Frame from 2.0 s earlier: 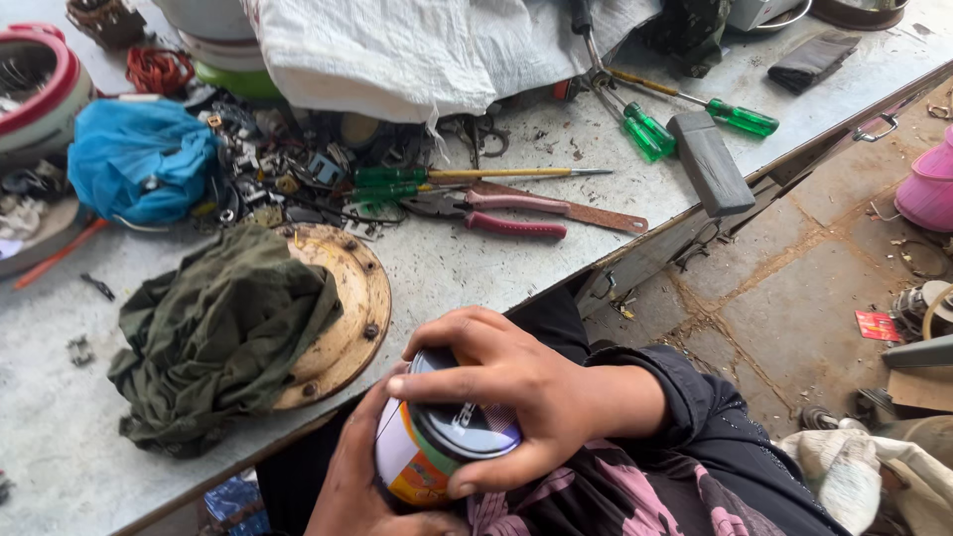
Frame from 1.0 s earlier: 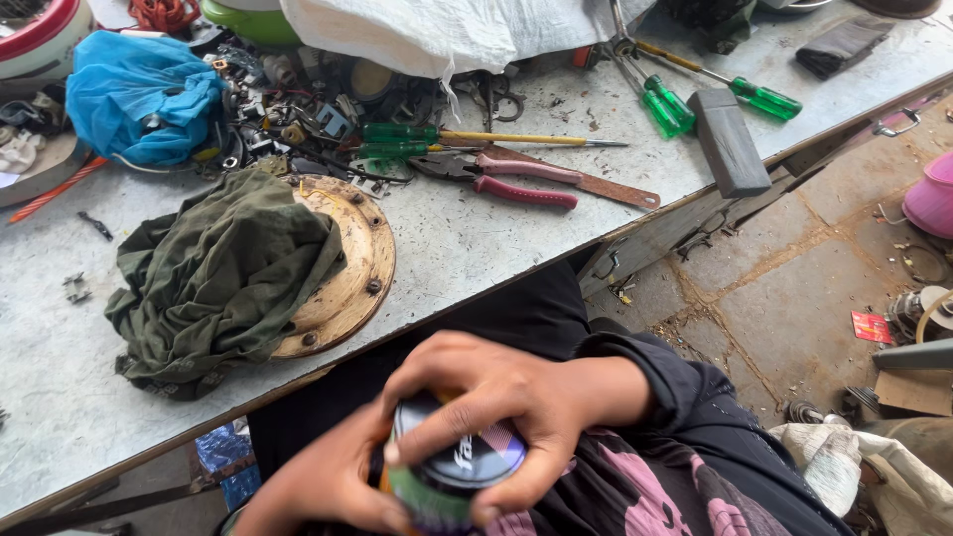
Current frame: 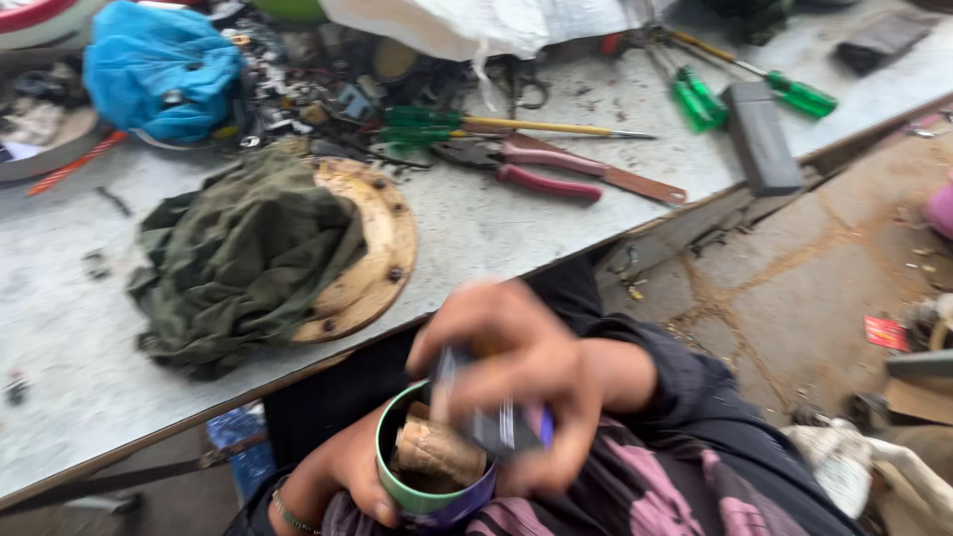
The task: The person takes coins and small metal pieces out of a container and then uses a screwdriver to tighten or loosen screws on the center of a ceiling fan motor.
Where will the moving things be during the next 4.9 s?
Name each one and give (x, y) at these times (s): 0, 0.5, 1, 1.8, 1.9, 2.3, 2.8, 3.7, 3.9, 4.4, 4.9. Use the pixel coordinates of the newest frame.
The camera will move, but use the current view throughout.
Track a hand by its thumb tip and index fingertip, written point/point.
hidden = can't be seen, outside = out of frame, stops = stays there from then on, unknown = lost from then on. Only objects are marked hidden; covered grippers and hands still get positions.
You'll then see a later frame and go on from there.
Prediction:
colourful tin with green rim: (432, 469) (425, 389) (434, 397) (447, 398) (447, 397) (443, 380) (453, 390) (446, 382) (456, 383) (451, 388) (461, 388)
round Fastrack tin lid: (494, 409) (503, 211) (497, 203) stops
folded banknotes: (435, 448) (414, 386) (439, 391) (474, 398) (475, 397) (435, 389) (440, 380) (441, 381) (451, 379) (446, 375) (464, 373)
left hand: outside/(482, 424) (447, 438)/(396, 328) (453, 445)/(437, 329) (458, 445)/(442, 334) (459, 446)/(443, 335) (479, 414)/(412, 320) (474, 435)/(435, 326) (479, 437)/(443, 327) (477, 438)/(450, 329) (474, 448)/(460, 336) (470, 457)/(476, 345)
right hand: (518, 481)/(456, 406) (480, 250)/(476, 191) (475, 425)/(427, 407) (547, 426)/(494, 404) (543, 425)/(496, 403) (496, 392)/(454, 373) (474, 389)/(440, 369) (479, 417)/(473, 393) (484, 478)/(503, 425) (467, 485)/(485, 409) (471, 480)/(488, 431)

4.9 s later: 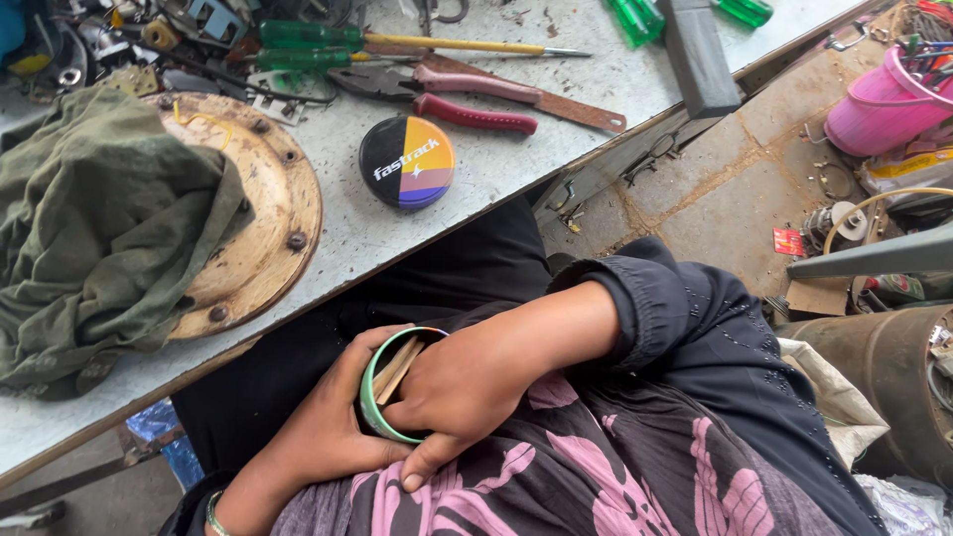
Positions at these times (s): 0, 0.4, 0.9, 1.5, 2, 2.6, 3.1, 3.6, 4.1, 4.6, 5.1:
folded banknotes: (396, 369) (389, 366) (384, 361) hidden hidden (375, 369) (378, 365) (380, 368) (366, 362) (374, 371) (382, 381)
handful of silver coins: hidden hidden hidden (409, 400) (410, 384) (410, 360) (409, 351) (413, 356) (397, 355) (406, 348) (410, 339)
left hand: (417, 457)/(406, 333) (387, 400)/(392, 337) (381, 396)/(392, 332) (377, 389)/(389, 332) (375, 389)/(390, 332) (368, 384)/(389, 329) (367, 382)/(383, 326) stops
right hand: (419, 489)/(433, 423) (411, 442)/(439, 417) (434, 424)/(417, 417) (413, 378)/(375, 390) (415, 380)/(384, 386) (414, 340)/(375, 350) (426, 351)/(382, 338) (411, 339)/(382, 338) (409, 348)/(362, 329) (404, 333)/(371, 322) (429, 308)/(377, 306)

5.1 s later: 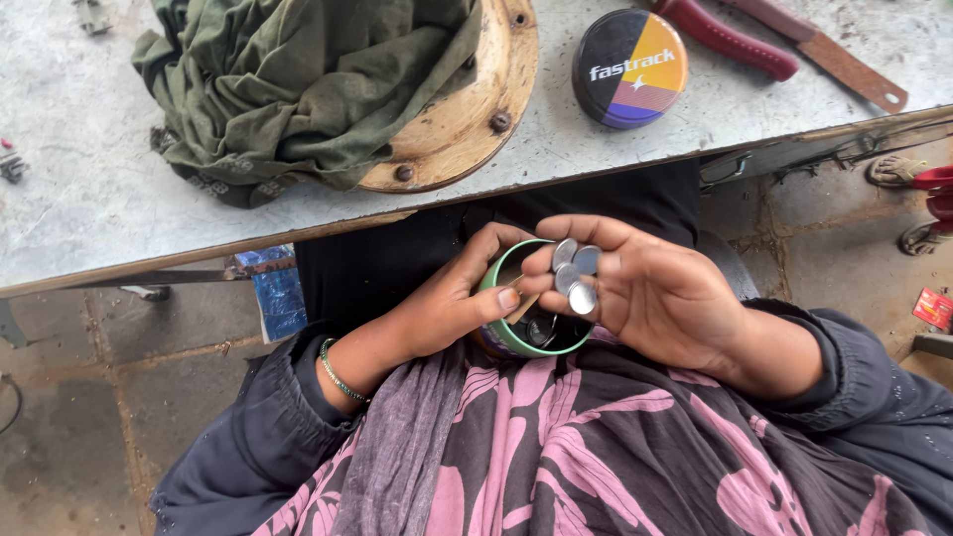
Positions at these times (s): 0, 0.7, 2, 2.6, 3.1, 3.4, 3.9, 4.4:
colourful tin with green rim: (530, 304) (541, 306) (516, 295) (419, 282) (372, 290) (387, 253) hidden hidden
round Fastrack tin lid: (631, 69) (631, 69) (631, 69) (631, 69) (631, 69) (631, 69) (582, 89) hidden
folded banknotes: (520, 302) (531, 293) (488, 285) (431, 271) (388, 260) (364, 254) hidden hidden
handful of silver coins: (576, 274) (616, 244) outside hidden hidden hidden hidden hidden
left hand: (516, 295)/(530, 245) (516, 298)/(535, 252) (465, 296)/(489, 237) (397, 253)/(412, 222) (349, 246)/(338, 188) (389, 235)/(368, 173) (408, 210)/(386, 123) (412, 268)/(393, 162)
right hand: (615, 250)/(550, 226) (625, 265)/(591, 206) outside outside outside outside (517, 160)/(531, 44) (443, 362)/(391, 280)

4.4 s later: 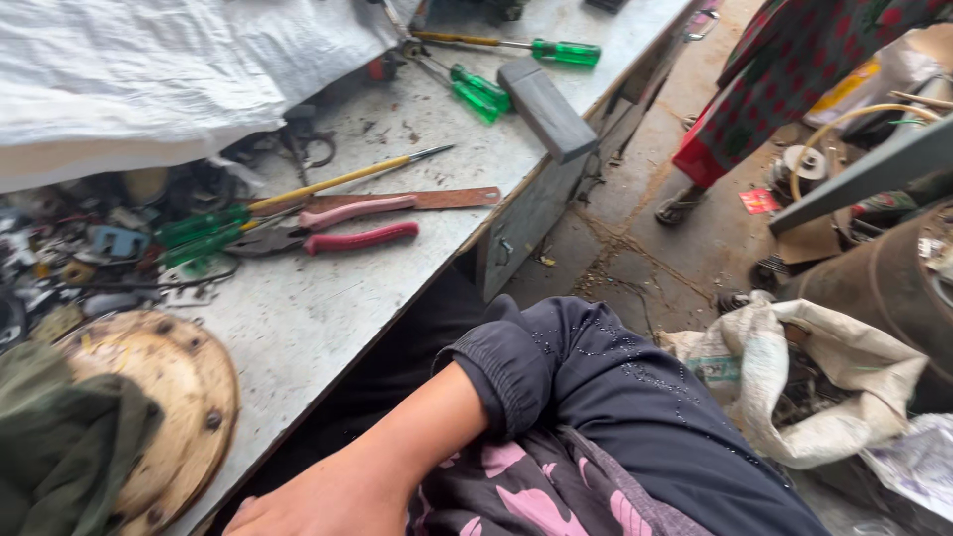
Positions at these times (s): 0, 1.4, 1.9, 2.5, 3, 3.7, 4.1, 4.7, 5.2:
round beige ceiling fan motor: (156, 409) (156, 409) (156, 409) (156, 409) (156, 409) (182, 400) (151, 402) (143, 393) (143, 393)
olive green cloth: (67, 444) (67, 444) (67, 444) (67, 444) (67, 444) (50, 484) outside outside outside
short green-handled screwdriver: (217, 241) (217, 241) (217, 241) (217, 241) (217, 241) (187, 234) (163, 228) (158, 224) (112, 245)
left hand: (295, 529)/(231, 453) outside outside outside outside (146, 402)/(101, 382) (128, 401)/(92, 413) (164, 402)/(156, 374) (212, 439)/(154, 465)
right hand: outside outside (304, 437)/(271, 368) (325, 367)/(291, 338) (271, 227)/(260, 230) (221, 256)/(174, 230) (185, 216)/(158, 154) (183, 212)/(148, 154) (173, 246)/(94, 181)

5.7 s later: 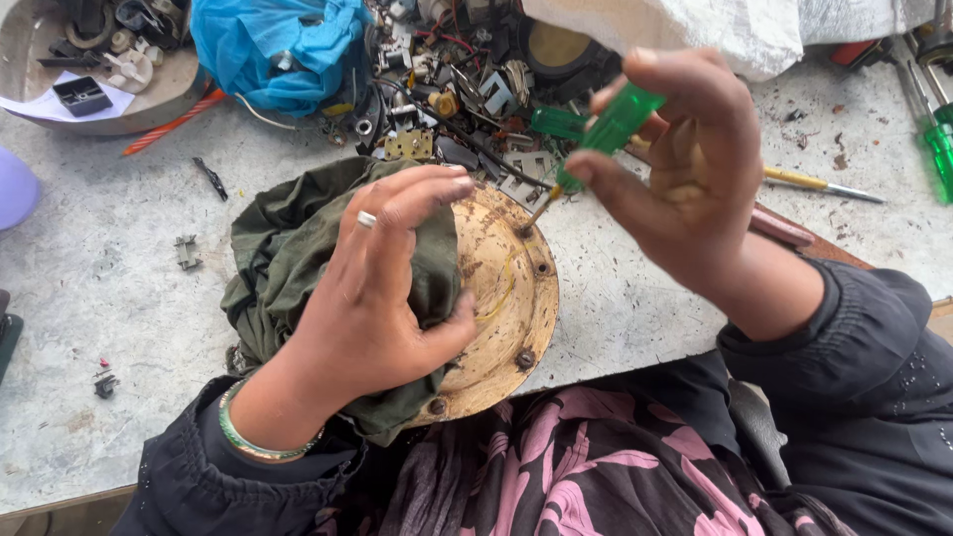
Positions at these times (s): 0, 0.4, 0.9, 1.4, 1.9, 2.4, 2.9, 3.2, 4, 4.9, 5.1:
round beige ceiling fan motor: (488, 301) (490, 303) (488, 308) (482, 306) (483, 297) (480, 295) (479, 295) (479, 294) (481, 297) (483, 305) (473, 313)
short green-handled screwdriver: (596, 149) (602, 137) (675, 146) (557, 225) (571, 222) (569, 225) (569, 234) (569, 222) (582, 201) (603, 149) (535, 79)
small dark motor screw: (524, 231) (531, 232) (529, 239) (532, 238) (535, 238) (528, 231) (529, 238) (529, 232) (538, 208) (552, 212) (556, 213)
left hand: (467, 297)/(460, 186) (442, 320)/(469, 188) (460, 329)/(469, 232) (446, 319)/(451, 243) (451, 320)/(460, 253) (444, 321)/(457, 256) (443, 322)/(457, 255) (445, 324)/(458, 257) (441, 323)/(457, 261) (433, 321)/(448, 252) (441, 331)/(453, 266)
right hand: (577, 166)/(635, 51) (572, 142)/(634, 34) (610, 193)/(613, 154) (530, 247)/(526, 219) (541, 252)/(529, 225) (545, 249)/(522, 221) (542, 254)/(524, 225) (542, 252)/(524, 222) (548, 225)/(545, 204) (593, 131)/(618, 57) (527, 47)/outside

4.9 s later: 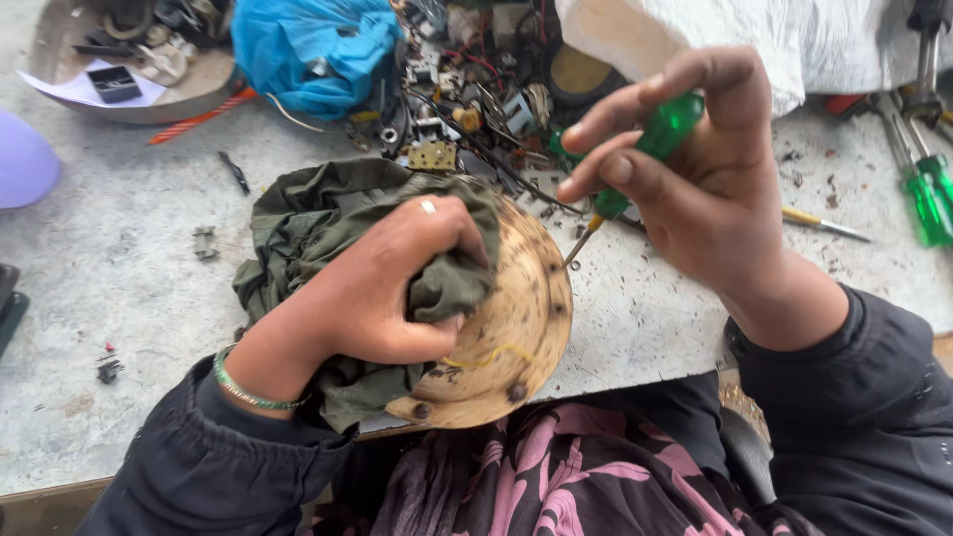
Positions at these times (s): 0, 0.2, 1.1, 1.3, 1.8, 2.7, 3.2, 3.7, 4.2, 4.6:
short green-handled screwdriver: (633, 171) (578, 102) (552, 116) (549, 135) (546, 133) (536, 118) (541, 113) (538, 122) (564, 188) (549, 199)
small dark motor screw: (477, 195) (477, 195) (508, 214) (507, 215) (505, 210) (508, 215) (507, 214) (507, 214) (513, 214) (515, 220)
left hand: (451, 326)/(469, 260) (460, 336)/(477, 273) (477, 325)/(486, 263) (478, 325)/(486, 262) (473, 323)/(481, 261) (478, 325)/(482, 264) (476, 323)/(478, 262) (474, 323)/(477, 259) (474, 316)/(476, 245) (476, 317)/(472, 238)
right hand: (624, 154)/(655, 89) (573, 72)/(598, 16) (558, 74)/(564, 77) (604, 46)/(582, 88) (569, 63)/(547, 100) (544, 87)/(526, 30) (529, 102)/(534, 18) (533, 108)/(535, 31) (540, 212)/(525, 185) (521, 225)/(509, 206)

